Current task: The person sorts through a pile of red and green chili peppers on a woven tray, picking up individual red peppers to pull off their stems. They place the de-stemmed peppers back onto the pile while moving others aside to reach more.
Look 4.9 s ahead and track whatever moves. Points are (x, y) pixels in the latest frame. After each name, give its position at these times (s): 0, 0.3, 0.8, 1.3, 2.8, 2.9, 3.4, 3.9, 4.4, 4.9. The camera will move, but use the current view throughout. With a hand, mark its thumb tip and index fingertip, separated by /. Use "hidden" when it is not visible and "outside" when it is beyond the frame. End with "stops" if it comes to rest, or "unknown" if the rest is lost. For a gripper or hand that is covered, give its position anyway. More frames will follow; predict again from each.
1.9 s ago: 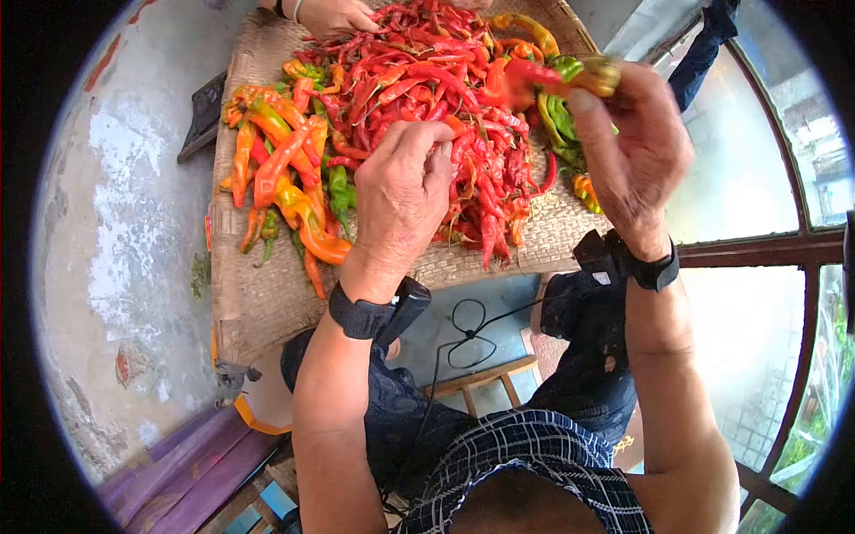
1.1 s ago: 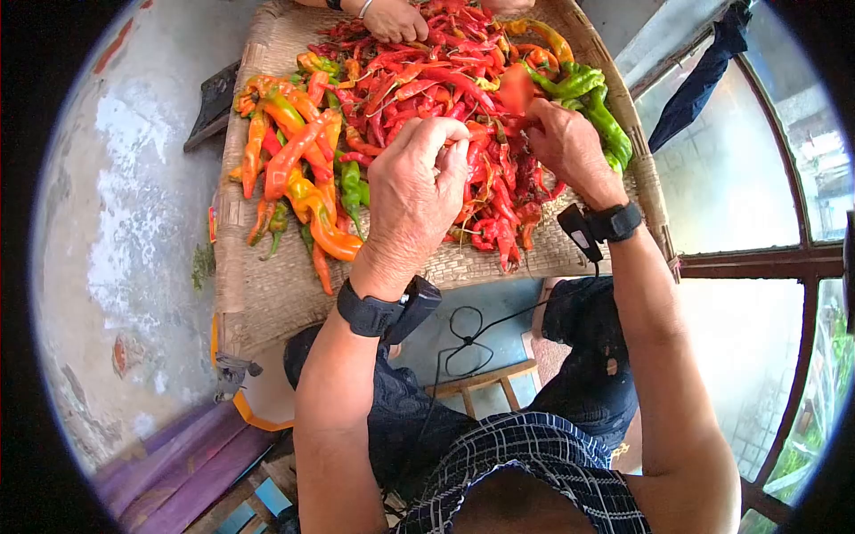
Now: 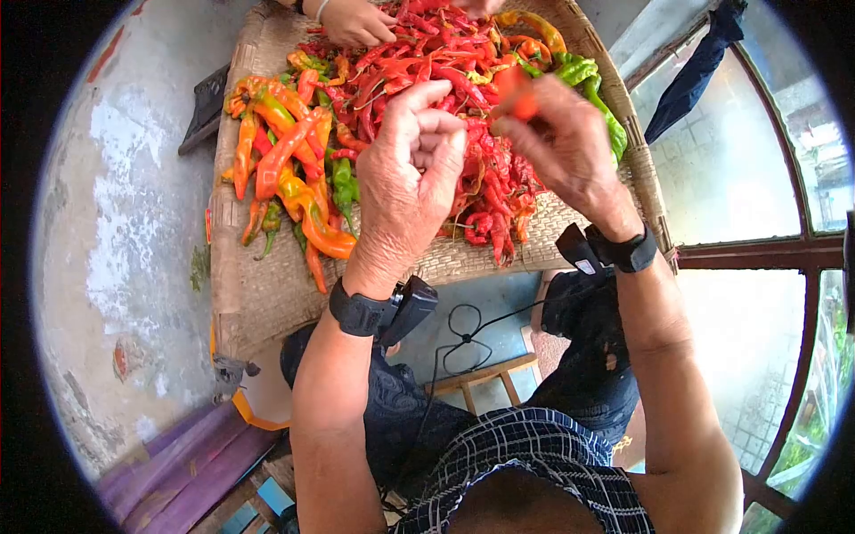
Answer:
orange-red chili pepper: (521, 101) (619, 67) hidden hidden hidden hidden hidden hidden hidden hidden
dark red chili pepper: hidden hidden (539, 175) (532, 120) hidden hidden hidden hidden hidden hidden
red chili pepper: hidden hidden hidden hidden (506, 84) (506, 84) (516, 31) hidden hidden hidden
left hand: (459, 129)/(448, 97) (447, 133)/(445, 106) (494, 188)/(508, 175) (476, 177)/(480, 170) (473, 175)/(479, 166) (471, 175)/(477, 168) (467, 175)/(474, 163) (465, 163)/(466, 154) stops
right hand: (504, 128)/(508, 114) (565, 44)/(577, 21) (554, 178)/(549, 174) (555, 152)/(557, 151) (513, 126)/(522, 107) (519, 117)/(525, 104) (537, 50)/(544, 15) (498, 181)/(501, 166) (556, 58)/(541, 28) (513, 132)/(513, 120)

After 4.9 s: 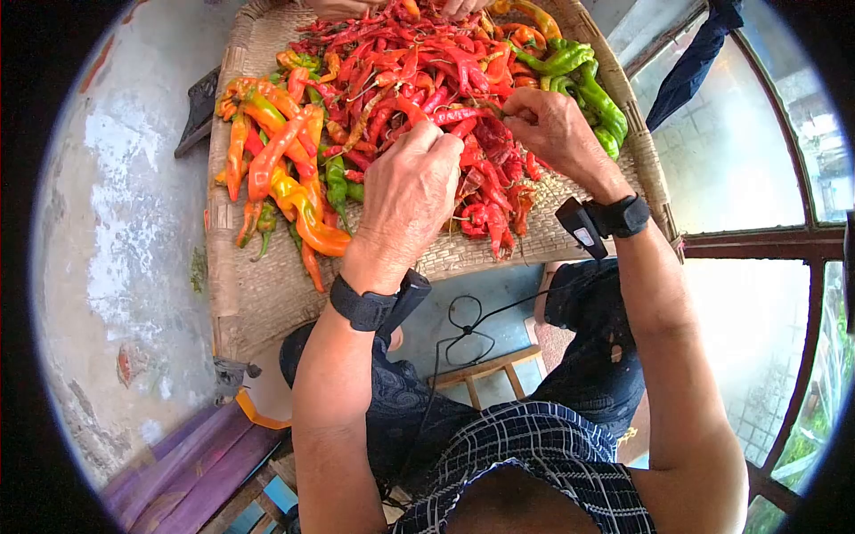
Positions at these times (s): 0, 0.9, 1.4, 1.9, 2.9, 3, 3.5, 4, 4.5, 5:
long red chili pepper: (458, 115) (459, 116) (480, 61) hidden hidden hidden hidden hidden hidden hidden
long bright red chili pepper: hidden hidden hidden (458, 130) (458, 130) (451, 135) (496, 79) (642, 67) hidden hidden
curved red chili pepper: hidden hidden hidden hidden hidden hidden hidden hidden (472, 131) (515, 84)
left hand: (452, 159)/(454, 148) (447, 151)/(442, 144) (450, 161)/(438, 147) (451, 163)/(433, 163) (441, 156)/(429, 145) (438, 158)/(426, 147) (438, 133)/(426, 121) (454, 176)/(462, 159) (453, 151)/(452, 139) (431, 109)/(420, 90)
right hand: (509, 122)/(508, 109) (497, 123)/(497, 109) (541, 88)/(535, 73) (502, 142)/(499, 133) (487, 117)/(482, 81) (468, 150)/(450, 119) (523, 96)/(528, 93) (627, 58)/(618, 23) (475, 174)/(481, 156) (484, 120)/(481, 91)

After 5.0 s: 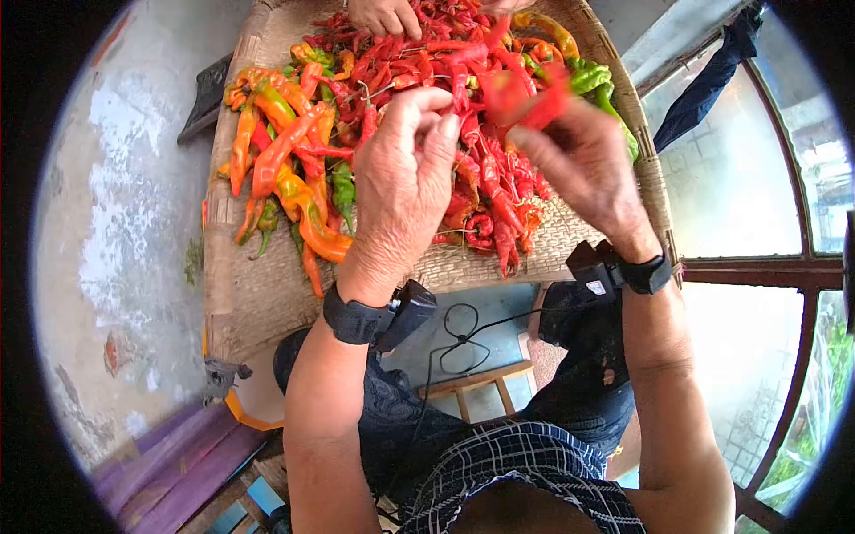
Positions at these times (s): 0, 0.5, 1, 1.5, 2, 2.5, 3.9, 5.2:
red chili pepper: hidden hidden (466, 165) (471, 162) (471, 73) hidden hidden hidden
dark red chili pepper: hidden hidden hidden (507, 238) (507, 238) (507, 238) (507, 238) (516, 195)
left hand: (455, 120)/(445, 99) (446, 142)/(445, 132) (448, 190)/(451, 185) (443, 180)/(446, 177) (435, 182)/(439, 173) (454, 175)/(459, 161) (461, 179)/(466, 168) (463, 150)/(458, 124)
right hand: (508, 137)/(507, 107) (501, 196)/(519, 188) (524, 133)/(523, 129) (496, 174)/(500, 161) (533, 93)/(524, 69) (508, 224)/(507, 197) (513, 124)/(501, 112) (520, 209)/(518, 199)

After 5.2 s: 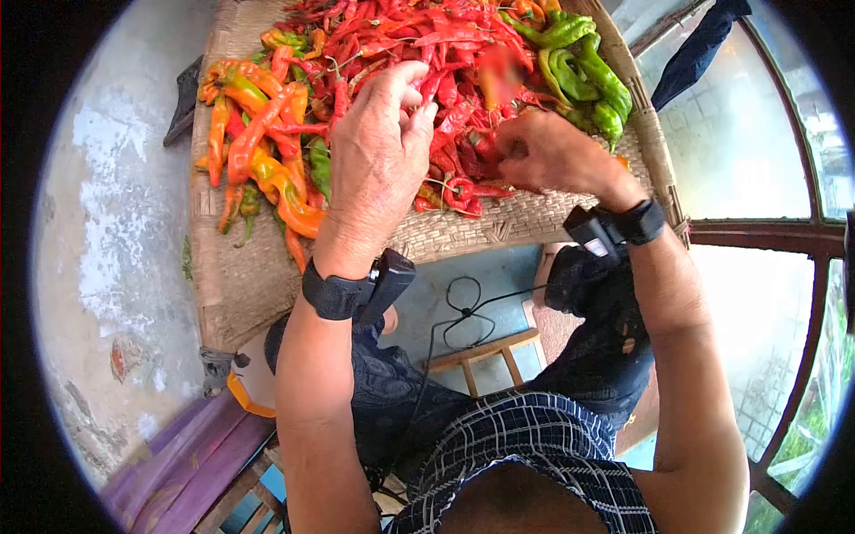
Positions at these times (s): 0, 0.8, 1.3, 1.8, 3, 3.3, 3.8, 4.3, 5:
dark red chili pepper: (492, 150) (513, 99) hidden hidden hidden hidden hidden hidden hidden
small red chili pepper: hidden (449, 182) (483, 157) hidden hidden hidden hidden hidden hidden
thin dark red chili pepper: hidden hidden hidden hidden hidden hidden (476, 162) (518, 105) hidden
left hand: (431, 108)/(422, 81) (446, 141)/(437, 131) (426, 107)/(417, 114) (434, 126)/(419, 105) (416, 144)/(419, 136) (401, 97)/(394, 96) (414, 99)/(405, 104) (420, 103)/(406, 109) (438, 115)/(426, 112)
right hand: (505, 168)/(503, 157) (525, 73)/(511, 78) (495, 156)/(491, 149) (460, 142)/(463, 133) (486, 177)/(488, 159) (493, 164)/(492, 154) (489, 170)/(494, 155) (543, 105)/(543, 121) (444, 144)/(451, 137)

